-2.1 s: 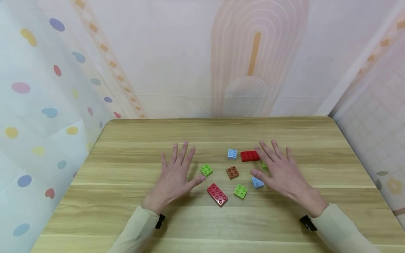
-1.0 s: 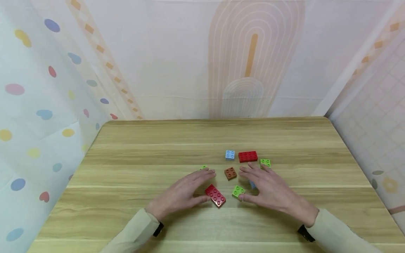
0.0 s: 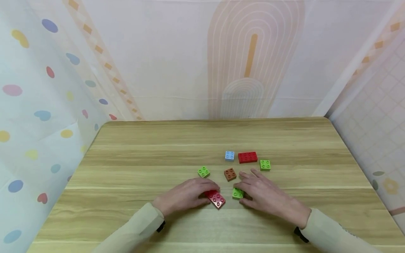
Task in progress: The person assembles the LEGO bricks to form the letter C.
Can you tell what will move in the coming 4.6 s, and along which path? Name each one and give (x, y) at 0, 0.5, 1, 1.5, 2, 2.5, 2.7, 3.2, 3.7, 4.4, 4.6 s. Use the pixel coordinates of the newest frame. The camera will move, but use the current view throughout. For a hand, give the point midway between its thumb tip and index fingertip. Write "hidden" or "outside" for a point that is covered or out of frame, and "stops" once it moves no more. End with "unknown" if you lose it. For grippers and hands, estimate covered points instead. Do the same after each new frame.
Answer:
green square brick: (238, 193) (239, 190) (238, 189) (234, 191) (231, 192) stops
left hand: (207, 195) (206, 195) (207, 196) (208, 196) (208, 196) (208, 196) (208, 197) (207, 197) (207, 197) (203, 195) (199, 189)
right hand: (227, 194) (228, 189) (227, 188) (223, 189) (219, 191) stops

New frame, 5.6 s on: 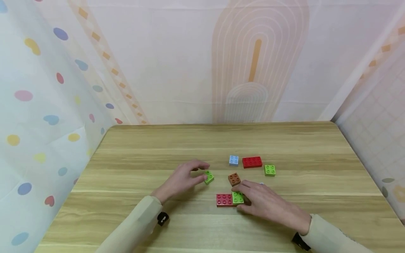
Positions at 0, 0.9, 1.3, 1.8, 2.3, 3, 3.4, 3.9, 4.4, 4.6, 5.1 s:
green square brick: (208, 177) (207, 177) (207, 178) (205, 180) (207, 186) (213, 193) (216, 198) (216, 198) (216, 198) (216, 199) (221, 197)
left hand: (199, 171) (200, 177) (199, 177) (198, 181) (200, 185) (205, 193) (208, 197) (209, 198) (210, 198) stops

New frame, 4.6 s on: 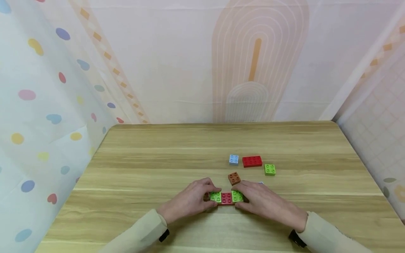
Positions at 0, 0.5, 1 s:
right hand: (223, 196) (228, 196) (245, 186)

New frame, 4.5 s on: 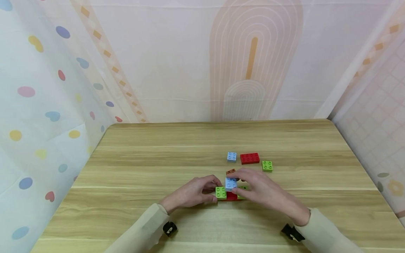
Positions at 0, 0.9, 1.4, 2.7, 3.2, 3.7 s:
light blue square brick: (231, 184) (222, 189) stops
right hand: (220, 183) (212, 189) (211, 191) (212, 190) (221, 175) (221, 174)

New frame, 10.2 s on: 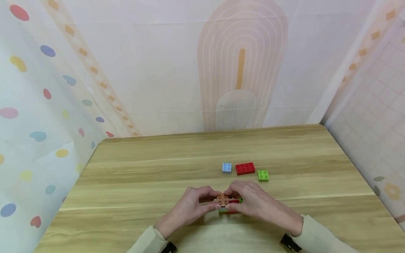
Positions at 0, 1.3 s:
right hand: (216, 201) (223, 168)

